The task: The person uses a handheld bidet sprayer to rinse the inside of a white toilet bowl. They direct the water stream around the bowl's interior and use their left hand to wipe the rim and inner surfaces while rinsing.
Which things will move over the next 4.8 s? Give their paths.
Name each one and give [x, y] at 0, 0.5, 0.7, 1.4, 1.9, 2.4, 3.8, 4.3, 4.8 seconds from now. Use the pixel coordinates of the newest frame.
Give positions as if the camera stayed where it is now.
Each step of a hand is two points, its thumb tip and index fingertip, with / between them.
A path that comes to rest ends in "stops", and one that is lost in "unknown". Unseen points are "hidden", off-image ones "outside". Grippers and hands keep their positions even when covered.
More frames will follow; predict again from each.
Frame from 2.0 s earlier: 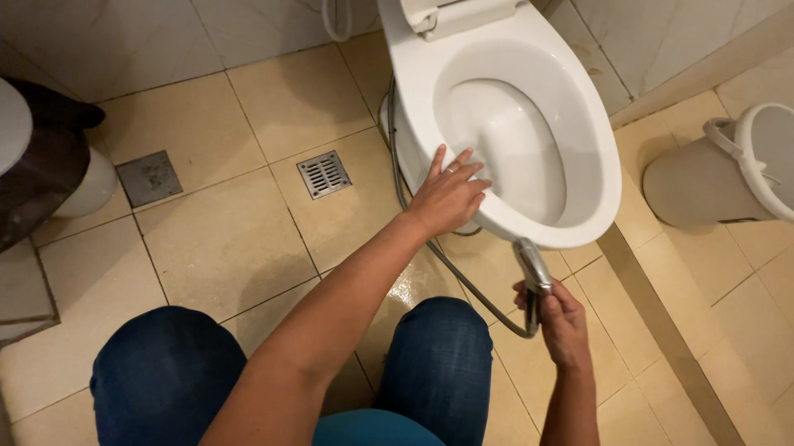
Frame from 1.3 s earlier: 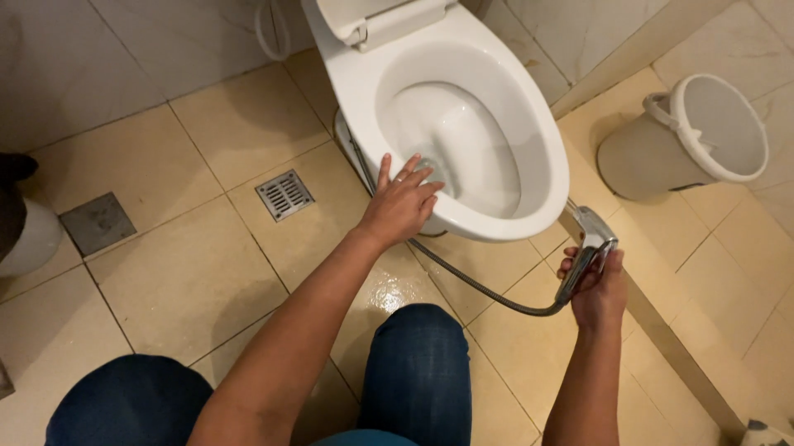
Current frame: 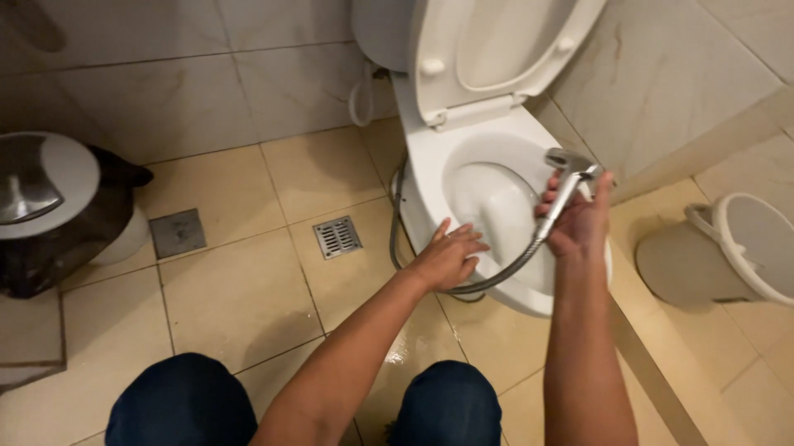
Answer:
chrome handheld bidet sprayer: [567, 188] [448, 181] [438, 217] [349, 276] [326, 264] [243, 297] [190, 302] [168, 265] [268, 233]
left hand: [477, 259]/[488, 249] [391, 239]/[405, 229] [375, 244]/[390, 234] [318, 266]/[328, 257] [298, 254]/[311, 245] [260, 245]/[266, 241] [208, 243]/[214, 237] [186, 243]/[190, 236] [266, 255]/[276, 243]
right hand: [611, 174]/[556, 176] [474, 156]/[449, 167] [461, 194]/[445, 204] [344, 267]/[346, 273] [310, 280]/[318, 268] [239, 324]/[239, 302] [186, 326]/[186, 293] [158, 289]/[167, 259] [259, 231]/[267, 230]

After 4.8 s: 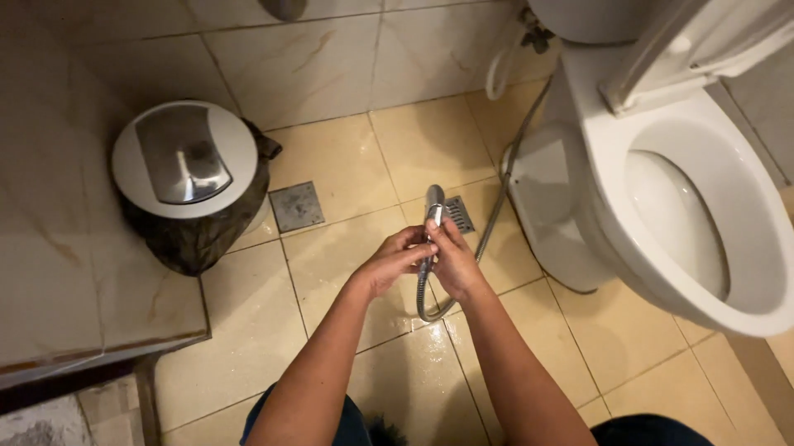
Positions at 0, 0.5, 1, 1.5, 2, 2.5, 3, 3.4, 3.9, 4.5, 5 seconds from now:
chrome handheld bidet sprayer: [433, 221] [439, 238] [455, 268] [445, 259] [434, 237] [436, 221] [494, 232] [578, 218] [626, 195] [785, 237] [705, 274]
left hand: [441, 246]/[436, 229] [446, 252]/[446, 243] [455, 291]/[456, 278] [445, 283]/[444, 265] [436, 259]/[430, 248] [442, 253]/[429, 234] [415, 231]/[409, 218] [424, 234]/[421, 220] [499, 222]/[499, 205] [651, 228]/[650, 204] [628, 196]/[629, 188]
right hand: [427, 218]/[426, 216] [449, 229]/[444, 226] [453, 207]/[441, 209] [450, 188]/[444, 194] [454, 203]/[436, 207] [425, 221]/[422, 218] [475, 233]/[480, 241] [572, 214]/[561, 215] [619, 194]/[610, 198] outside/[779, 211] [749, 277]/[686, 260]

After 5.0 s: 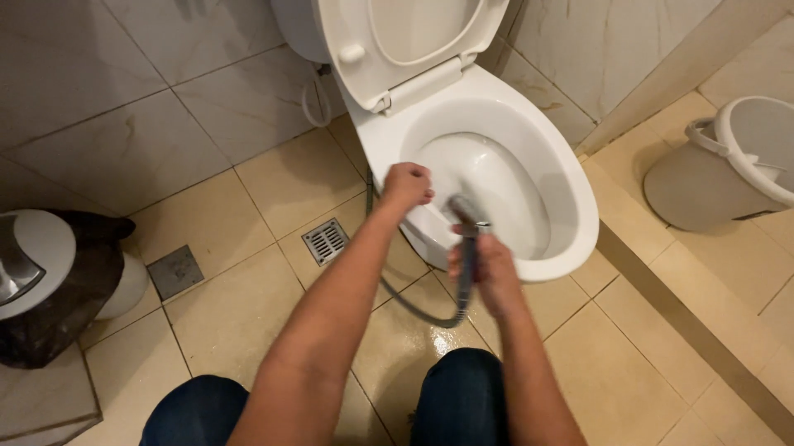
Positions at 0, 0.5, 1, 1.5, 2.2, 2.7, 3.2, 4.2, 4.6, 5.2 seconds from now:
chrome handheld bidet sprayer: [469, 238] [608, 291] [624, 176] [470, 200] [423, 221] [400, 223] [401, 200] [493, 163] [561, 165] [613, 161]
left hand: [428, 182]/[433, 174] [500, 232]/[510, 225] [457, 203]/[456, 184] [422, 177]/[419, 163] [374, 187]/[374, 179] [342, 193]/[343, 184] [327, 198]/[330, 188] [439, 223]/[435, 201] stops
right hand: [493, 231]/[460, 228] [637, 277]/[588, 278] [667, 152]/[603, 166] [492, 172]/[454, 193] [438, 198]/[408, 209] [406, 220]/[394, 221] [405, 195]/[397, 203] [528, 154]/[487, 145] [604, 166]/[559, 147] [664, 169]/[609, 142]

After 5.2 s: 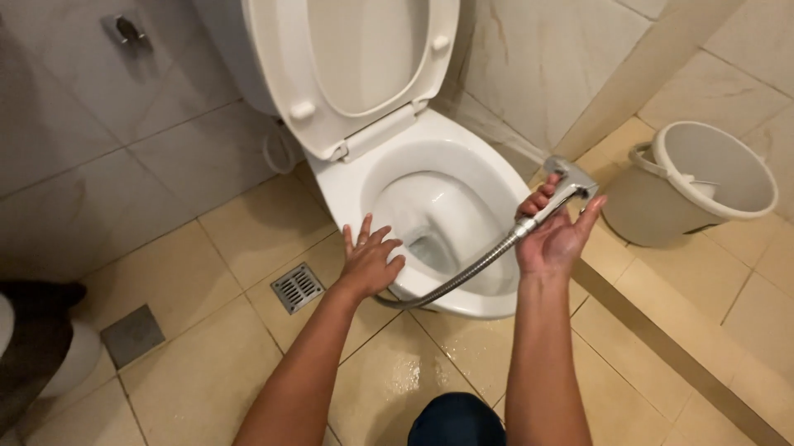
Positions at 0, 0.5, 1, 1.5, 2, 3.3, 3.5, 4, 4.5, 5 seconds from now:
chrome handheld bidet sprayer: [561, 196] [634, 255] [599, 366] [546, 370] [451, 342] outside outside [163, 391] [150, 346] [270, 286]
left hand: [405, 258]/[402, 245] [400, 260]/[398, 246] [392, 259]/[389, 246] [387, 260]/[381, 233] [256, 339]/[244, 313] outside/[49, 445] outside outside/[66, 432] [61, 444]/[66, 424] [77, 433]/[80, 411]
right hand: [607, 201]/[555, 178] [680, 266]/[627, 239] [626, 383]/[592, 353] [578, 374]/[544, 347] [455, 343]/[450, 341] outside outside [152, 420]/[167, 386] [138, 367]/[153, 337] [253, 305]/[273, 285]

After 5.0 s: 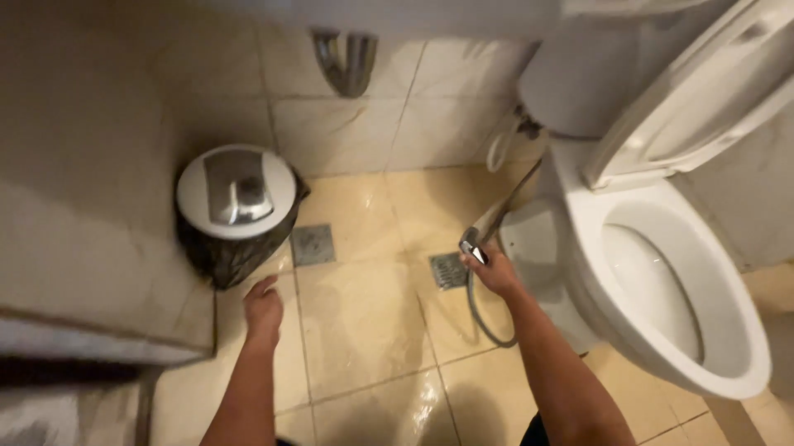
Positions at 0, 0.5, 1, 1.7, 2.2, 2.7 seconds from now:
chrome handheld bidet sprayer: [473, 249] [312, 359] [289, 331] [477, 332] [516, 318] [583, 366]
left hand: [274, 292]/[278, 276] [265, 288]/[270, 274] [256, 293]/[262, 277] [315, 280]/[322, 266] [373, 274]/[382, 262] [476, 281]/[489, 276]
right hand: [457, 258]/[468, 249] [306, 378]/[305, 348] [282, 350]/[287, 322] [468, 322]/[475, 318] [514, 318]/[511, 312] [583, 384]/[576, 377]

